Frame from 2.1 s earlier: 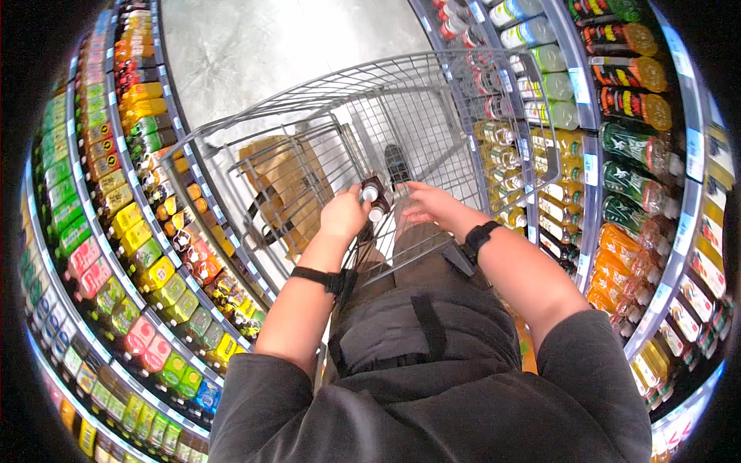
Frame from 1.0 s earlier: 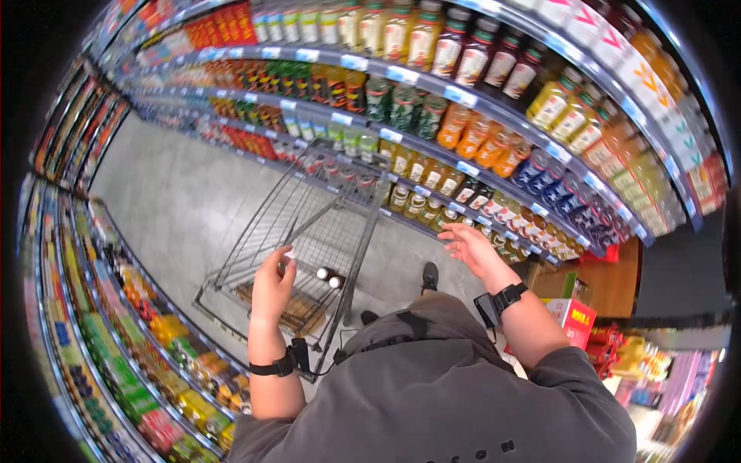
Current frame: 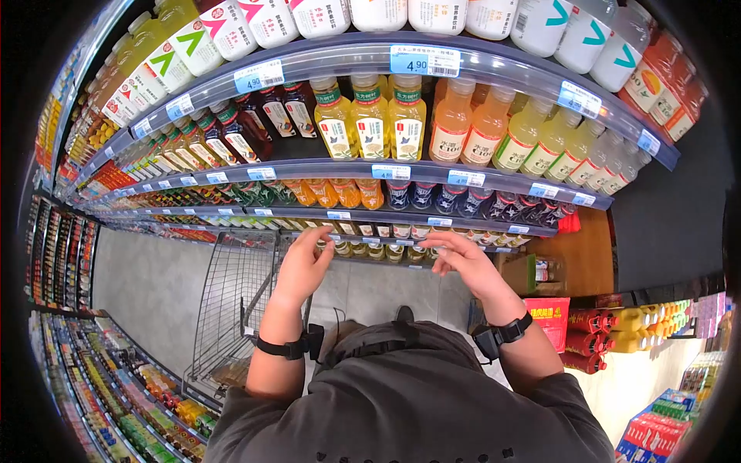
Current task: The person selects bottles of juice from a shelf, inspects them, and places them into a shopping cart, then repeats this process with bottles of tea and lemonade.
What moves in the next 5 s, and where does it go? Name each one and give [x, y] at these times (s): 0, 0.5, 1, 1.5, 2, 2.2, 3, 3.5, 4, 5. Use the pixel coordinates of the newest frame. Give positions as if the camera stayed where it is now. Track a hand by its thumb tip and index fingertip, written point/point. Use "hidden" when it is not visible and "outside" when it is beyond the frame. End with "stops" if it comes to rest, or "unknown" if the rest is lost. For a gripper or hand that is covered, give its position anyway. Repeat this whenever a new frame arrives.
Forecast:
yellow tea bottle with white cap: [335, 122] [335, 122] [305, 124] [319, 146] [325, 275] [312, 301] [237, 391] [237, 396] [237, 357] [262, 338]
left hand: [332, 246]/[330, 229] [309, 166]/[306, 143] [329, 113]/[323, 106] [321, 153]/[307, 121] [324, 259]/[299, 249] [297, 283]/[272, 281] [205, 410]/[208, 408] [209, 412]/[213, 411] [218, 361]/[219, 362] [260, 341]/[257, 340]
right hand: [441, 251]/[429, 236] [375, 204]/[361, 157] [337, 148]/[347, 99] [344, 181]/[335, 126] [345, 299]/[325, 264] [342, 329]/[320, 297] [233, 369]/[244, 375] [232, 374]/[240, 385] [237, 344]/[244, 343] [257, 340]/[264, 336]

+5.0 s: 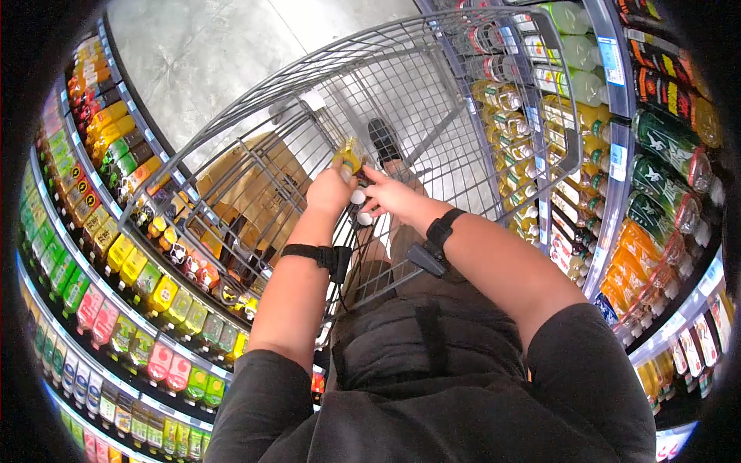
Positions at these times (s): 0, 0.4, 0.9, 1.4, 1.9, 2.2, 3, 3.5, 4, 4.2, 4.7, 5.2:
yellow tea bottle with white cap: [645, 390] [645, 390] [645, 390] [645, 390] [645, 390] [645, 390] [645, 390] [653, 389] [632, 415] [614, 419] [559, 412] [476, 432]
left hand: [354, 180]/[340, 159] [325, 232]/[310, 202] [248, 398]/[234, 386] [330, 437]/[328, 427] [513, 425]/[527, 415] [563, 406]/[575, 396] [631, 413]/[643, 412] [648, 399]/[655, 393] [621, 424]/[633, 429] [605, 432]/[619, 431] [570, 436]/[582, 435] outside/[455, 462]
right hand: [362, 191]/[363, 171] [390, 207]/[393, 181] [435, 303]/[423, 289] [496, 363]/[491, 352] [541, 393]/[543, 385] [560, 394]/[563, 386] [584, 419]/[601, 411] [620, 420]/[641, 412] [612, 424]/[635, 420] [598, 426]/[624, 420] [542, 415]/[556, 394] [491, 435]/[488, 415]

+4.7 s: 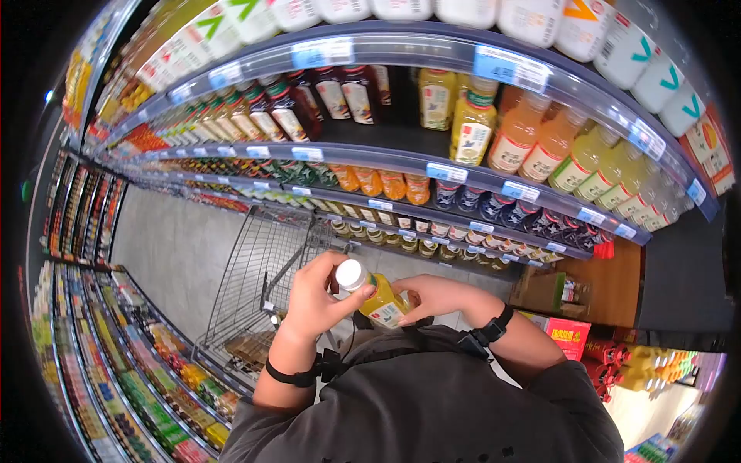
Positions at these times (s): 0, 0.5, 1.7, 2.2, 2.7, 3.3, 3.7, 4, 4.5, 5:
yellow tea bottle with white cap: [374, 296] [279, 357] [241, 333] [259, 310] [268, 309] stops
left hand: [371, 290]/[351, 268] [237, 354]/[235, 354] [221, 336]/[219, 341] [254, 310]/[253, 313] [270, 312]/[267, 313] [234, 330]/[231, 328] [196, 377]/[192, 371] [193, 381]/[192, 373] [208, 352]/[206, 342] [296, 315]/[297, 299]
right hand: [400, 324]/[387, 294] [299, 359]/[296, 348] [249, 317]/[256, 322] [257, 313]/[264, 310] [265, 314]/[273, 313] [263, 301]/[272, 299] [270, 308]/[273, 308] [296, 316]/[296, 315] [350, 321]/[345, 315] [457, 330]/[449, 322]

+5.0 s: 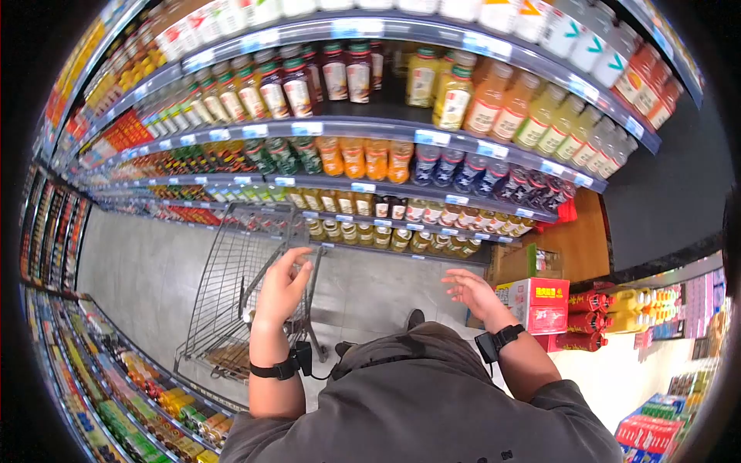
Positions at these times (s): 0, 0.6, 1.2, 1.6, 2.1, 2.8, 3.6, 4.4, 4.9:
yellow tea bottle with white cap: [454, 96] [454, 96] [454, 96] [454, 100] [457, 113] [435, 260] [295, 351] [227, 361] [219, 325]
left hand: [309, 267]/[308, 251] [418, 205]/[420, 189] [436, 95]/[435, 75] [459, 88]/[452, 80] [473, 113]/[469, 86] [451, 231]/[434, 213] [234, 351]/[236, 351] [200, 378]/[200, 383] [203, 322]/[198, 329]
right hand: [458, 278]/[448, 274] [512, 240]/[500, 231] [487, 140]/[484, 109] [472, 116]/[475, 88] [479, 143]/[477, 103] [466, 286]/[443, 264] [310, 336]/[311, 345] [226, 341]/[233, 345] [224, 321]/[232, 317]

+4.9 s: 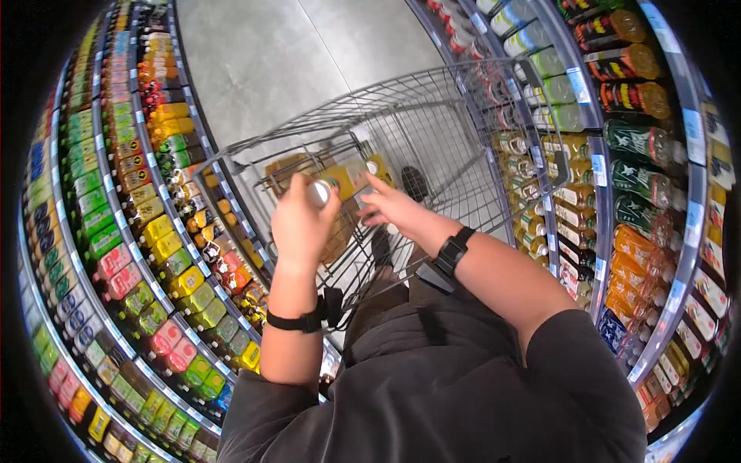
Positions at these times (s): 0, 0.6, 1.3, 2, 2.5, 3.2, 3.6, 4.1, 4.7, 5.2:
yellow tea bottle with white cap: [342, 183] [361, 148] stops
dark red tea bottle with white cap: [394, 228] [394, 228] [394, 228] [394, 227] [358, 286] [372, 444] [521, 456] [621, 432] [668, 392] [689, 357]
left hand: [334, 190]/[311, 186] [364, 151]/[348, 149] [374, 188]/[351, 182] [399, 235]/[387, 240] [331, 299]/[328, 288] [347, 440]/[337, 406] [492, 459]/[513, 437] [604, 430]/[634, 425] [663, 376]/[686, 379] [680, 348]/[696, 335]
right hand: [361, 196]/[367, 177] [368, 164]/[368, 151] [413, 221]/[410, 216] [408, 225]/[400, 211] [391, 287]/[378, 260] [388, 451]/[374, 414] [498, 459]/[509, 420] [597, 424]/[618, 402] [664, 372]/[680, 366] [675, 348]/[681, 337]

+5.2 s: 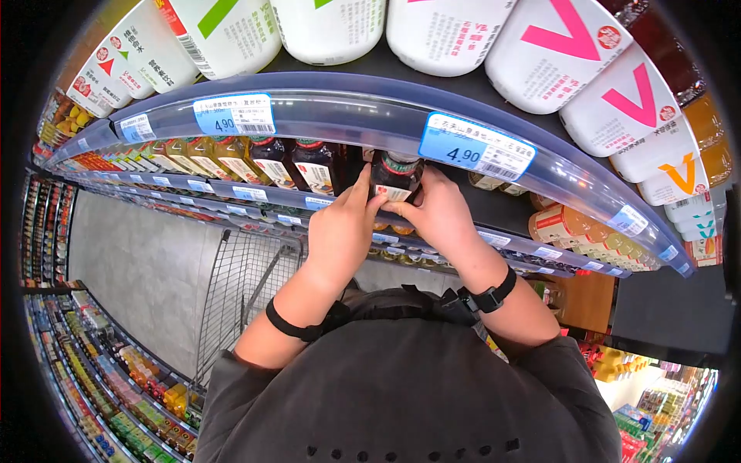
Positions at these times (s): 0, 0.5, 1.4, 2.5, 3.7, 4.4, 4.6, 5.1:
dark red tea bottle with white cap: [397, 176] [373, 170] [360, 169] [360, 169] [360, 169] hidden hidden hidden
dark red tea bottle with white cap: [276, 352] [276, 352] [276, 352] [276, 352] [276, 352] [279, 347] [282, 346] [267, 369]
left hand: [381, 199]/[367, 164] [364, 200]/[345, 184] [252, 257]/[257, 272] outside/[241, 460] [252, 384]/[257, 384] [282, 347]/[287, 352] [288, 349]/[285, 349] [261, 377]/[261, 367]
right hand: [386, 207]/[410, 173] [364, 201]/[396, 175] [390, 212]/[400, 182] [315, 387]/[308, 378] [258, 363]/[265, 358] [283, 349]/[284, 339] [287, 351]/[287, 342] [287, 360]/[276, 357]

